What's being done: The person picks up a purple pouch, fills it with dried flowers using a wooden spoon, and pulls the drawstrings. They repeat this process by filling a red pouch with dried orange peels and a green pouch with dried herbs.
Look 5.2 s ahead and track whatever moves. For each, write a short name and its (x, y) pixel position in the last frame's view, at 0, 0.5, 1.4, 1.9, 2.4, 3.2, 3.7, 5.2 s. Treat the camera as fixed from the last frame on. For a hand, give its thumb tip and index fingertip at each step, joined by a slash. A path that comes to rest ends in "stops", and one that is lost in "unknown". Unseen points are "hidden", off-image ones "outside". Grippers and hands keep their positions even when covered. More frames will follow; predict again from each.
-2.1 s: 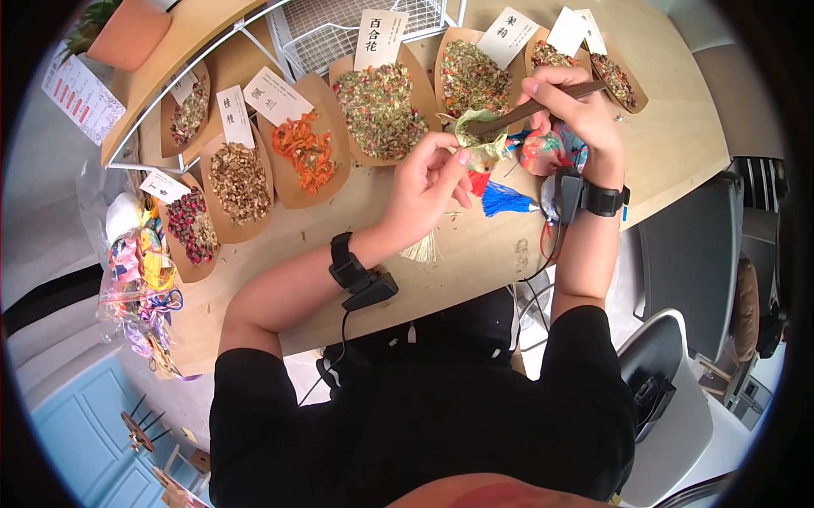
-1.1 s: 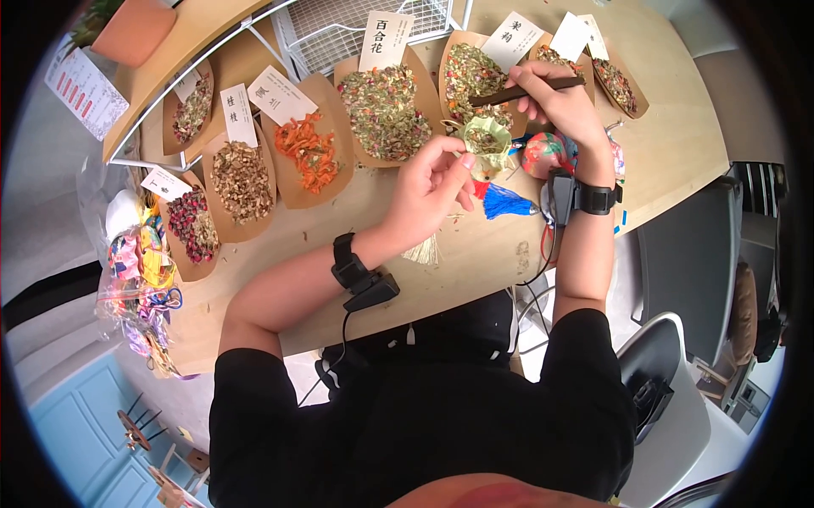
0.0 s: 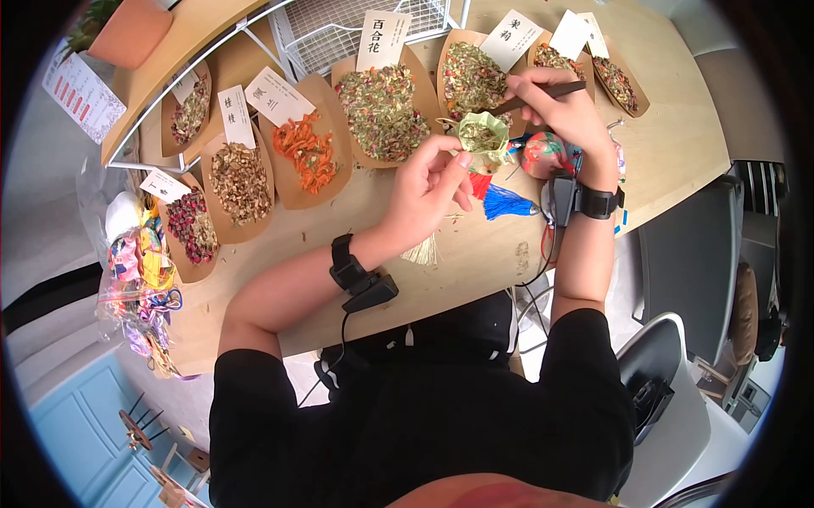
dark wooden spoon: (532, 98) (528, 81) (559, 95) (540, 84) (527, 88) (552, 105) (581, 103) (536, 82)
right hand: (512, 83)/(512, 99) (518, 59)/(512, 78) (564, 64)/(553, 83) (529, 64)/(526, 79) (515, 72)/(510, 82) (541, 85)/(541, 103) (578, 73)/(563, 87) (532, 67)/(523, 76)

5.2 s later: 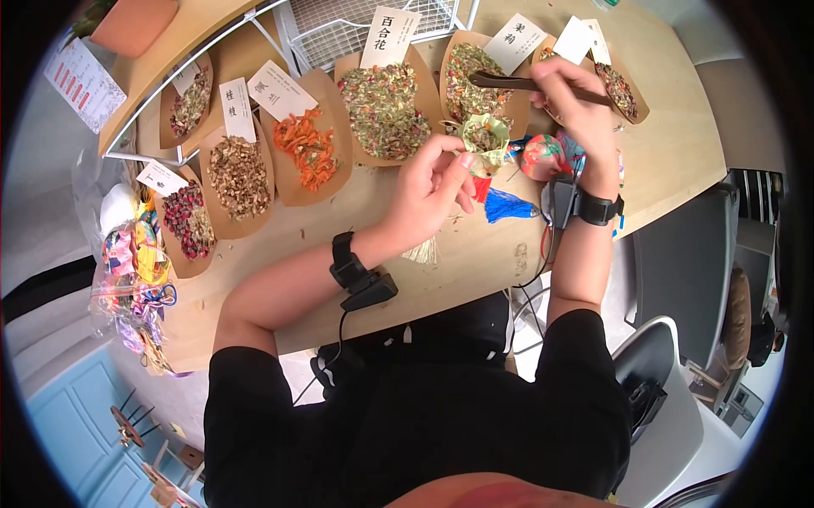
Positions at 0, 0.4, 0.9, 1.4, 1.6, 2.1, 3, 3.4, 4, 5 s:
light green drawstring pouch: (486, 142) (487, 141) (488, 141) (486, 139) (485, 142) (487, 149) (492, 158) (492, 159) (491, 155) (487, 151)
dark wooden spoon: (541, 86) (539, 89) (532, 89) (552, 98) (542, 116) (573, 114) (538, 86) (552, 80) (529, 98) (537, 128)
right hand: (538, 72)/(528, 80) (531, 70)/(525, 77) (522, 70)/(514, 82) (554, 74)/(537, 88) (534, 94)/(527, 109) (570, 89)/(557, 100) (529, 64)/(522, 81) (551, 53)/(538, 74) (513, 81)/(513, 95) (512, 111)/(519, 130)

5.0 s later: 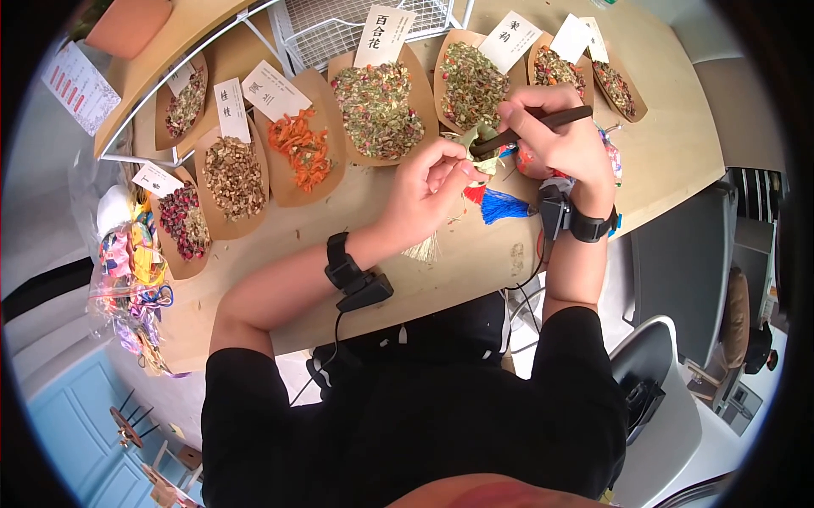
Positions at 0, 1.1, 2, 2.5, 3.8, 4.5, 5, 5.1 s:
dark wooden spoon: (532, 127) (568, 87) (554, 93) (535, 125) (512, 86) (522, 92) (553, 98) (547, 112)
right hand: (506, 110)/(513, 129) (570, 64)/(558, 79) (555, 70)/(542, 81) (515, 104)/(518, 123) (497, 73)/(498, 76) (505, 74)/(504, 93) (556, 74)/(536, 85) (536, 89)/(526, 103)

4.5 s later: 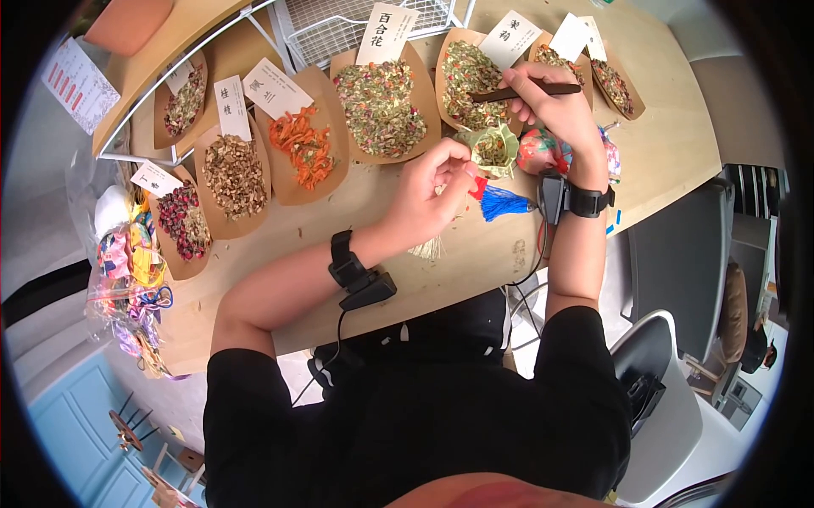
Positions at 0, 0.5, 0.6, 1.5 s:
light green drawstring pouch: (492, 151) (487, 134) (485, 136) (366, 320)
dark wooden spoon: (524, 90) (555, 96) (550, 110) (590, 395)
left hand: (473, 172)/(469, 171) (472, 163)/(472, 160) (471, 162)/(472, 159) (359, 354)/(357, 350)
right hand: (508, 73)/(507, 91) (558, 73)/(539, 84) (539, 87)/(529, 102) (615, 381)/(560, 348)

